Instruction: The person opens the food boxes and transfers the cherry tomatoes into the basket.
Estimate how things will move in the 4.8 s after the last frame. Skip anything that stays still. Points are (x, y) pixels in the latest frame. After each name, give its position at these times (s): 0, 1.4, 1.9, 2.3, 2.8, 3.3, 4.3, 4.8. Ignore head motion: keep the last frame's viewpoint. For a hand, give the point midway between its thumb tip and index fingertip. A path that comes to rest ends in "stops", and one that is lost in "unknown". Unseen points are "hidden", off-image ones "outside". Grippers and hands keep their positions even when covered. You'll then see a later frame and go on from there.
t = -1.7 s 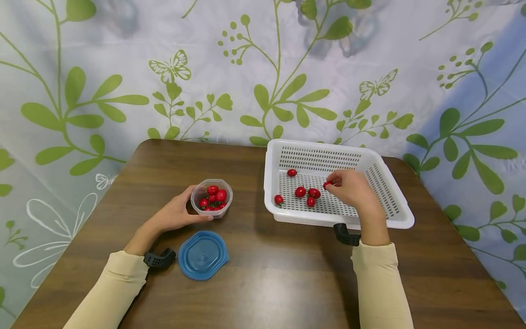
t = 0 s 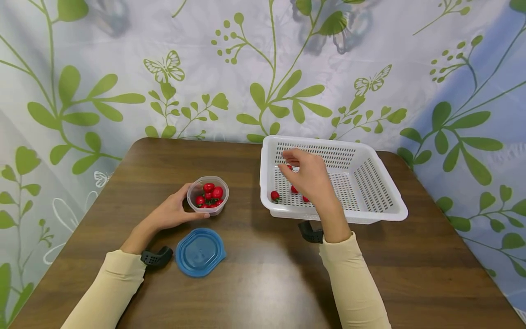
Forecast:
red cherry tomato with green stem: (209, 186) (209, 186) (209, 186) (209, 186) (207, 190) (206, 189) (208, 184) (221, 178)
right hand: (283, 162) (225, 183) (212, 191) (209, 193) (209, 192) (208, 191) (208, 187) (222, 180)

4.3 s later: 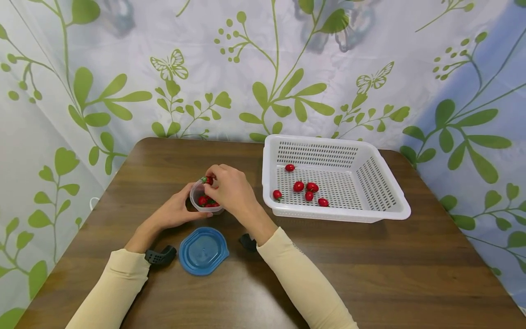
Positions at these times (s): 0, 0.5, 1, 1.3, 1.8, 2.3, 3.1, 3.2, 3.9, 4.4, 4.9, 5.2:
red cherry tomato with green stem: (210, 180) (223, 174) (249, 167) (269, 165) (299, 166) (316, 168) (323, 173) (322, 174) (325, 200) stops
right hand: (209, 182) (223, 176) (251, 169) (270, 167) (301, 167) (317, 170) (326, 174) (326, 175) (325, 167) (309, 160) (279, 159) (255, 164)

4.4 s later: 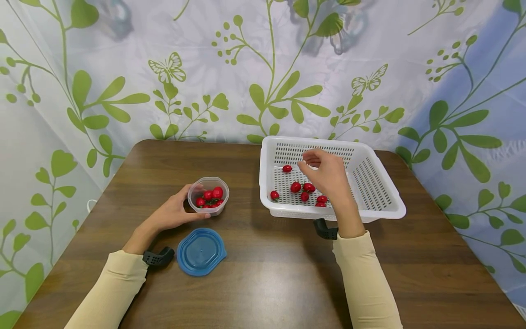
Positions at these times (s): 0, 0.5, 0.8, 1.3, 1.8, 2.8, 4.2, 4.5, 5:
plump red cherry tomato: (218, 192) (218, 192) (218, 192) (218, 192) hidden hidden (209, 187) (216, 180) (224, 174)
right hand: (306, 161) (275, 160) (252, 165) (227, 174) (215, 185) (212, 197) (209, 187) (214, 181) (224, 175)

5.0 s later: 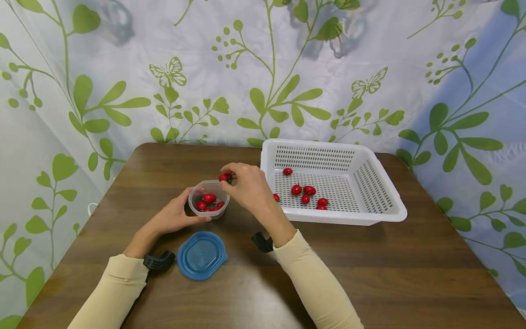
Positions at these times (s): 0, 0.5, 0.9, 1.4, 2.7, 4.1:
plump red cherry tomato: (224, 177) (239, 171) (259, 167) (283, 171) (303, 192) (299, 200)
right hand: (224, 178) (241, 172) (263, 167) (286, 170) (307, 181) (244, 169)

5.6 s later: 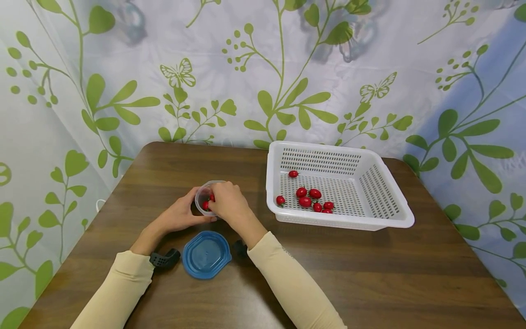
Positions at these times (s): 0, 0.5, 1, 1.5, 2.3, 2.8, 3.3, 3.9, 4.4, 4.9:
red cherry tomato with green stem: (212, 196) (211, 197) (213, 194) (215, 191) (221, 182) (241, 174) (270, 170) (294, 172) (314, 177) (322, 189)
right hand: (212, 202) (213, 200) (213, 201) (214, 193) (223, 183) (246, 176) (275, 170) (300, 171) (319, 178) (327, 189)

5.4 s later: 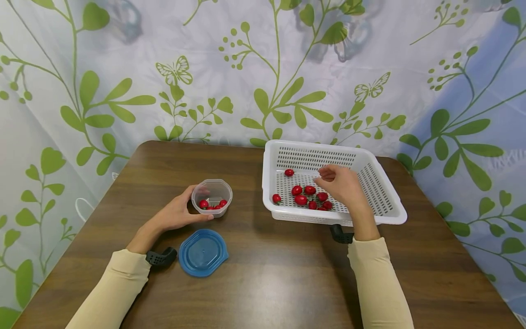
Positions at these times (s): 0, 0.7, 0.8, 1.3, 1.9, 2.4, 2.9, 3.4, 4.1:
small red cherry tomato: (204, 204) (204, 204) (204, 204) (204, 204) (204, 204) (204, 204) (203, 203) (204, 200) (207, 190)
right hand: (321, 178) (284, 172) (278, 172) (251, 177) (221, 187) (208, 198) (204, 202) (205, 204) (208, 192)

